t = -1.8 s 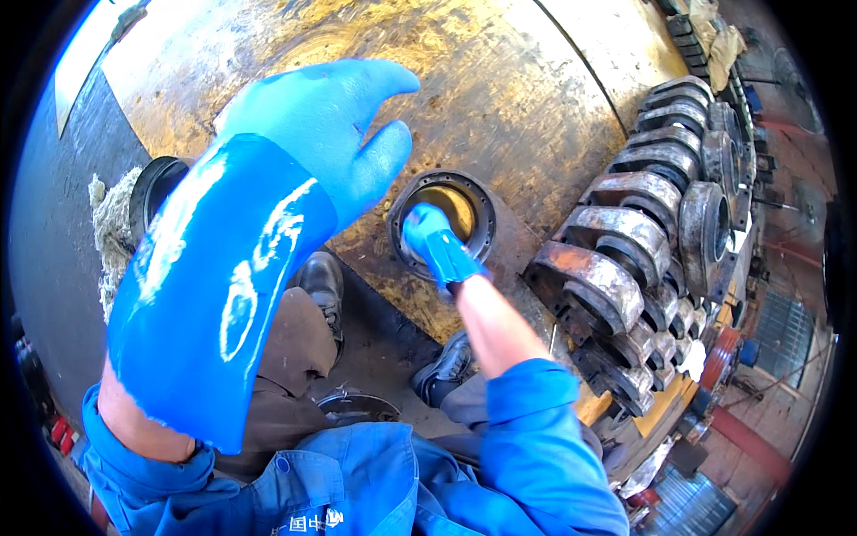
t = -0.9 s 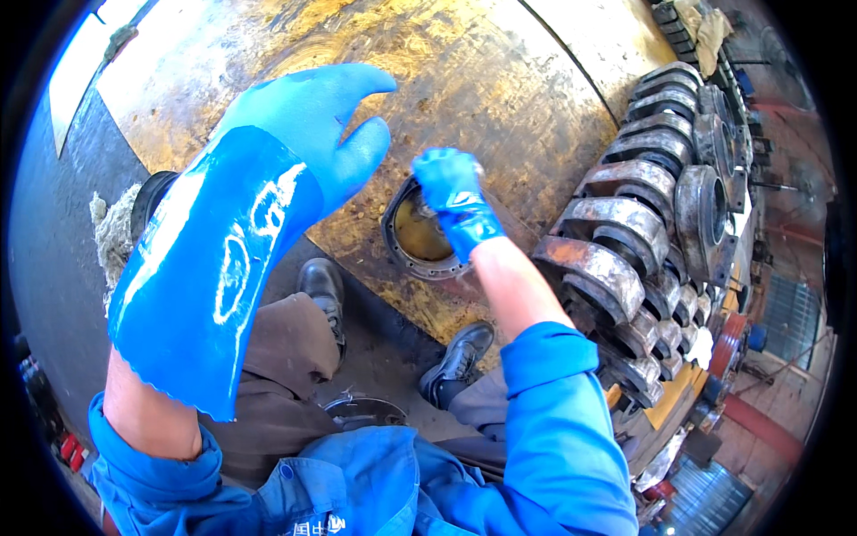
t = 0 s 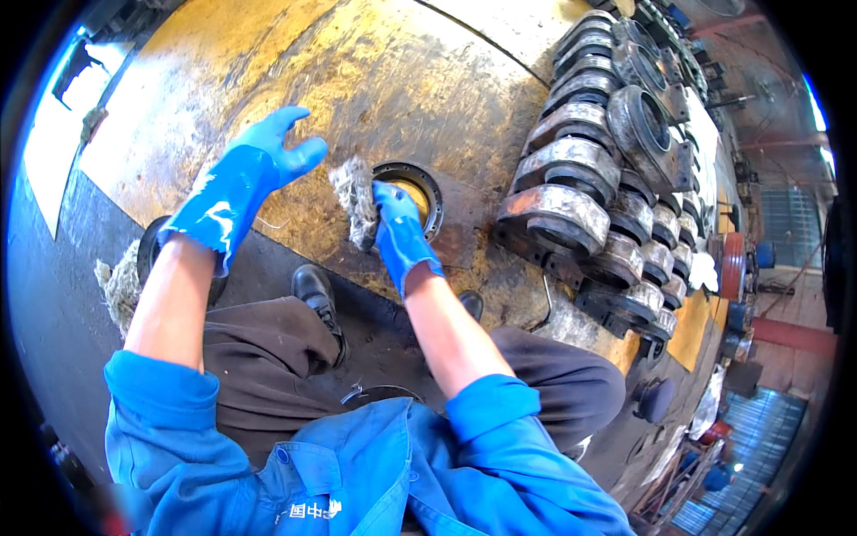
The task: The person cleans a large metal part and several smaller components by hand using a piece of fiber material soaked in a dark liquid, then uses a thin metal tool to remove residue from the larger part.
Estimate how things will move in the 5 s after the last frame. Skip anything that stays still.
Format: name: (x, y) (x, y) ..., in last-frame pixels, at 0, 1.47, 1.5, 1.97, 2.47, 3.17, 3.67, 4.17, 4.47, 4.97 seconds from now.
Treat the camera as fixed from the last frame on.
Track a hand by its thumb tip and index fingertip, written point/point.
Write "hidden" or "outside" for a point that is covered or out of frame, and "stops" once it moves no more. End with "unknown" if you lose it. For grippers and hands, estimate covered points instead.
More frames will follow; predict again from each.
light gray fiber wad: (354, 198) (208, 214) (211, 215) (207, 170) (232, 135) (265, 112) (247, 104) (246, 107) (246, 102) (255, 101)
flat metal scraper with T-handle: hidden (514, 375) (512, 374) (511, 370) (600, 364) (441, 250) (423, 242) (425, 244) (426, 233) (427, 227)
left hand: (289, 149)/(274, 119) (211, 169)/(216, 171) (214, 170)/(217, 174) (189, 151)/(200, 146) (225, 130)/(229, 132) (235, 89)/(254, 85) (212, 78)/(230, 75) (210, 85)/(230, 83) (208, 84)/(229, 82) (218, 75)/(239, 72)
right hand: (348, 183)/(336, 186) (503, 397)/(506, 399) (501, 396)/(505, 397) (497, 391)/(493, 394) (596, 386)/(592, 381) (463, 296)/(451, 260) (438, 274)/(433, 256) (442, 267)/(440, 260) (446, 261)/(439, 252) (448, 254)/(442, 244)

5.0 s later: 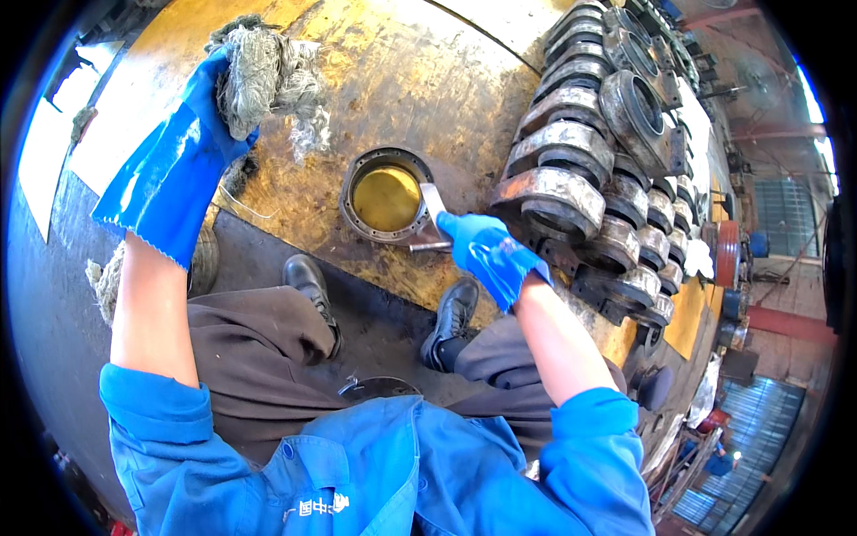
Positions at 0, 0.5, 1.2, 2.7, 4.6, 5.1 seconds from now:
light gray fiber wad: (264, 76) (257, 77) (278, 85) (227, 101) (271, 153) (223, 222)
flat metal scraper with T-handle: (437, 213) (437, 209) (444, 204) (446, 175) (609, 297) (481, 324)
left hand: (227, 49)/(248, 47) (216, 53)/(239, 53) (249, 49)/(272, 48) (160, 90)/(201, 73) (252, 117)/(263, 124) (222, 200)/(224, 194)
right hand: (458, 242)/(451, 231) (458, 235)/(453, 224) (476, 222)/(458, 208) (481, 184)/(468, 182) (627, 319)/(616, 312) (496, 377)/(486, 376)

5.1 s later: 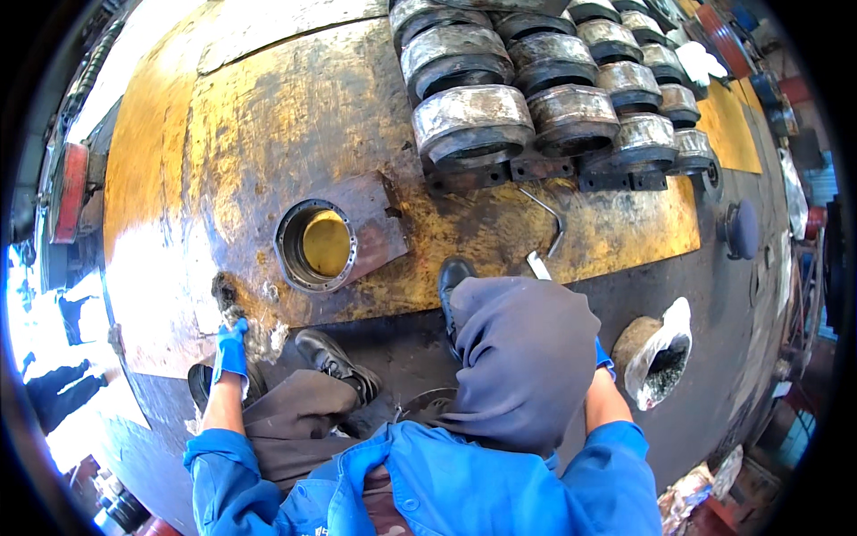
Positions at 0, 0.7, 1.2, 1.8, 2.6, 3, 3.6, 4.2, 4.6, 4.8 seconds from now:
large metal bearing housing: (340, 236) (340, 236) (340, 236) (340, 236) (340, 236) (340, 236) (353, 237) (347, 246) (360, 250) (360, 249)
light gray fiber wad: (249, 335) (188, 340) (297, 407) (301, 390) stops
dark oily fiber wad: (224, 288) (224, 288) (224, 288) (224, 288) (162, 272) (322, 267) (464, 223) hidden hidden hidden
left hand: (242, 319)/(242, 313) (175, 326)/(172, 308) (302, 420)/(302, 416) (237, 298)/(225, 298) (154, 276)/(159, 258) (304, 260)/(318, 242) (298, 270)/(315, 264) (296, 280)/(302, 284) (302, 277)/(313, 280) (295, 282)/(311, 276)
right hand: (578, 319)/(568, 322) (600, 160)/(592, 151) (426, 194)/(416, 177) (490, 88)/(480, 69) (405, 118)/(395, 89) (335, 250)/(328, 224) (475, 222)/(480, 209) (428, 233)/(430, 234) (421, 168)/(420, 167) (411, 191)/(410, 185)

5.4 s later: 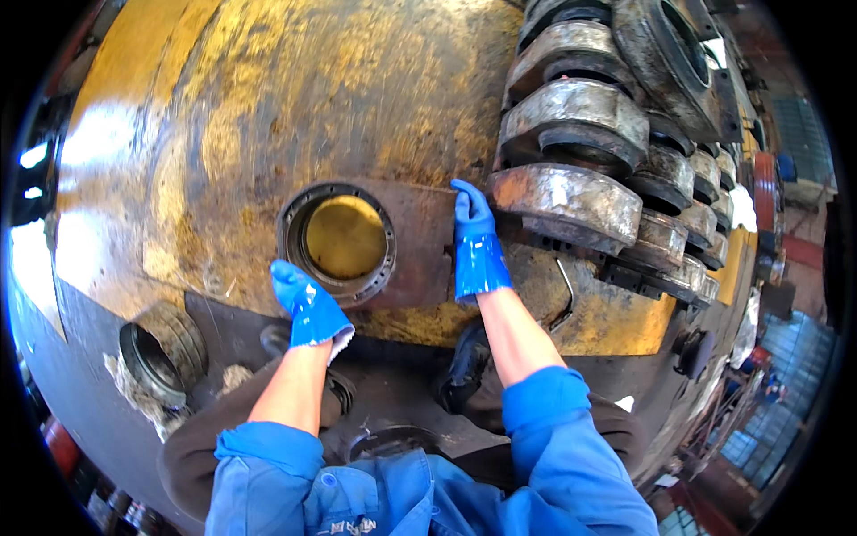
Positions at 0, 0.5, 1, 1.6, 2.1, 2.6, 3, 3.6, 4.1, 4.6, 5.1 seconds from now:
large metal bearing housing: (364, 243) (374, 238) (388, 232) (391, 234) (404, 222) (396, 221) (395, 224) (398, 224) (396, 222) (396, 227) (394, 219)
dark oily fiber wad: hidden hidden hidden hidden hidden (492, 261) (459, 259) (437, 194) (452, 287) (464, 291) (474, 295)
left hand: (281, 265)/(297, 260) (285, 272)/(300, 265) (290, 264)/(306, 259) (287, 259)/(298, 254) (306, 262)/(323, 257) (294, 253)/(309, 250) (294, 254)/(310, 251) (297, 253)/(307, 247) (295, 251)/(302, 244) (291, 254)/(299, 246) (299, 250)/(307, 241)
right hand: (461, 191)/(459, 180) (461, 230)/(456, 222) (476, 227)/(475, 220) (483, 205)/(475, 204) (489, 246)/(475, 243) (494, 251)/(483, 258) (462, 252)/(472, 250) (437, 168)/(455, 163) (462, 287)/(470, 271) (466, 229)/(462, 214) (477, 268)/(469, 276)

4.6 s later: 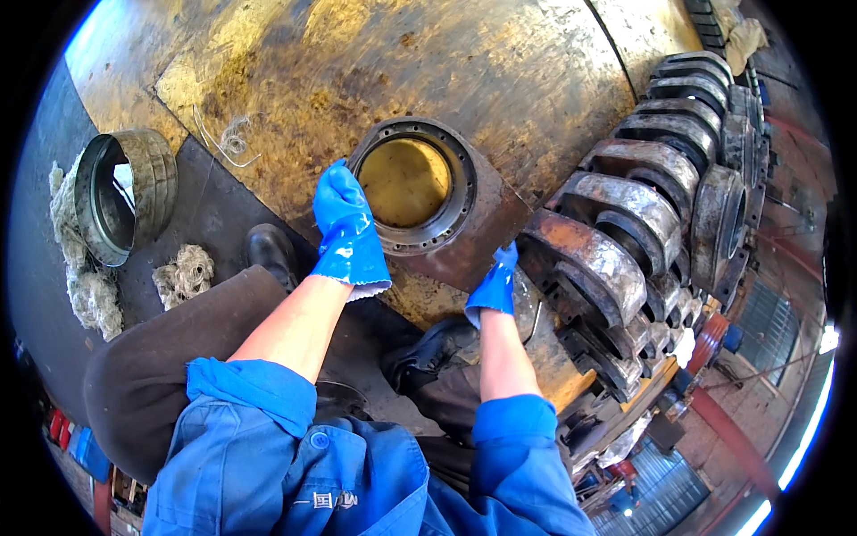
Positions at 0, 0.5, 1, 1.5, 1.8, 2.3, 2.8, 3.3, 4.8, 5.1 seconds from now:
large metal bearing housing: (430, 197) (431, 193) (432, 195) (432, 199) (456, 222) (482, 221) (489, 248) (478, 228) (472, 239) (471, 240)
dark oily fiber wad: (468, 288) (467, 294) (482, 277) (479, 281) (476, 283) (466, 291) (433, 284) (535, 284) (457, 245) (451, 243)
left hand: (337, 166)/(341, 162) (347, 167)/(353, 162) (338, 153)/(368, 155) (337, 156)/(367, 163) (369, 163)/(377, 165) (445, 134)/(456, 165) (530, 218)/(508, 207) (489, 132)/(488, 116) (501, 170)/(493, 142) (499, 172)/(490, 144)
right hand: (491, 236)/(493, 221) (483, 274)/(471, 276) (487, 275)/(481, 275) (491, 278)/(482, 275) (489, 273)/(476, 274) (484, 278)/(470, 277) (458, 273)/(443, 269) (531, 299)/(538, 288) (457, 249)/(459, 238) (445, 248)/(451, 239)

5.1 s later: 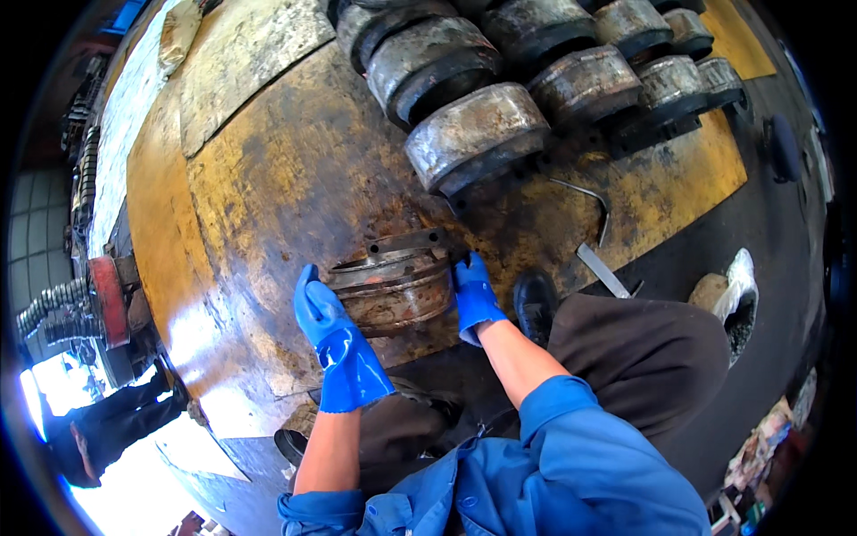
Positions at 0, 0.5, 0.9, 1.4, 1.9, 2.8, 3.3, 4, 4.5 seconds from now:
large metal bearing housing: (390, 285) (377, 287) (367, 288) (374, 290) (369, 310) (395, 285) (405, 275) (386, 285) (393, 282)
dark oily fiber wad: (457, 253) (432, 251) (378, 277) (384, 279) (290, 243) hidden hidden hidden (346, 242)
left hand: (313, 282)/(309, 270) (309, 276)/(303, 263) (315, 278)/(312, 263) (315, 276)/(311, 262) (250, 294)/(277, 250) (327, 273)/(323, 265) (330, 276)/(324, 272) (355, 273)/(364, 262) (341, 254)/(347, 237)
right hand: (456, 262)/(455, 250) (452, 270)/(444, 241) (402, 282)/(381, 257) (422, 286)/(381, 268) (287, 227)/(268, 218) (400, 231)/(397, 212) (408, 222)/(403, 202) (410, 229)/(405, 210) (412, 224)/(412, 204)

